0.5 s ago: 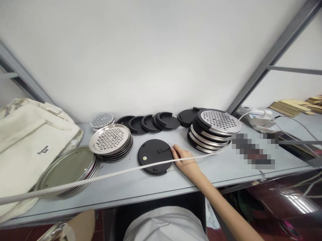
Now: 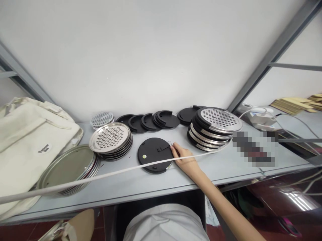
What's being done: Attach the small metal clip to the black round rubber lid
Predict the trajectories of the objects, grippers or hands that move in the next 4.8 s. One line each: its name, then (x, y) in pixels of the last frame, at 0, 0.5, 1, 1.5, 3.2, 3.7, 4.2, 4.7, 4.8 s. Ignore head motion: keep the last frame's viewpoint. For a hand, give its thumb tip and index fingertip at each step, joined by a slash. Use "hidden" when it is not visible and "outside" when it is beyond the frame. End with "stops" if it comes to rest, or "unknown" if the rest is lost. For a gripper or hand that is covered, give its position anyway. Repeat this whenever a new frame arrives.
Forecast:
right hand: (173, 148)/(171, 150) (173, 148)/(171, 150) (173, 148)/(171, 149) (171, 141)/(172, 145) (172, 145)/(171, 146) (172, 144)/(171, 147) (173, 143)/(172, 146) (171, 145)/(171, 148) (171, 145)/(171, 148)

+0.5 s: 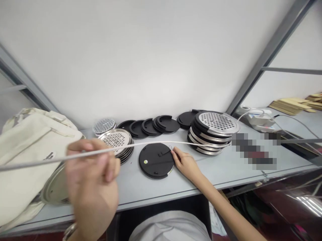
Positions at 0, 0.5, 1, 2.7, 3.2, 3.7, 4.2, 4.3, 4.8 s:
left hand: (105, 152)/(99, 145) (165, 147)/(165, 146) (164, 145)/(163, 145) unknown
right hand: (174, 152)/(172, 154) (173, 152)/(172, 153) (171, 145)/(172, 149) (173, 148)/(172, 150) (173, 148)/(172, 151) (174, 147)/(173, 150) (172, 149)/(172, 152) stops

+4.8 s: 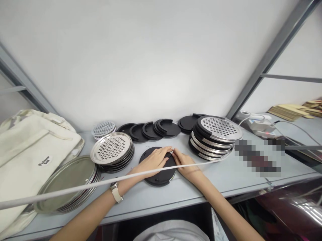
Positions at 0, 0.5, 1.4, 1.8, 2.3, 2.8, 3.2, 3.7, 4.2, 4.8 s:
right hand: (174, 155)/(171, 155) (173, 157)/(172, 157) (173, 157)/(172, 161) (174, 157)/(173, 159) (173, 157)/(172, 156) (173, 157)/(173, 158) (173, 157)/(172, 156) (173, 157)/(173, 158) stops

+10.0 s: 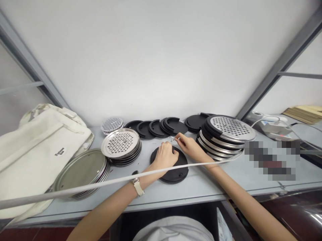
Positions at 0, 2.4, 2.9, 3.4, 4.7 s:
small metal clip: (172, 139) (173, 143) (176, 144) (176, 145) (174, 143)
left hand: (173, 150)/(172, 151) (171, 141)/(175, 141) (172, 142)/(176, 142) (172, 146)/(176, 147) (173, 145)/(175, 147)

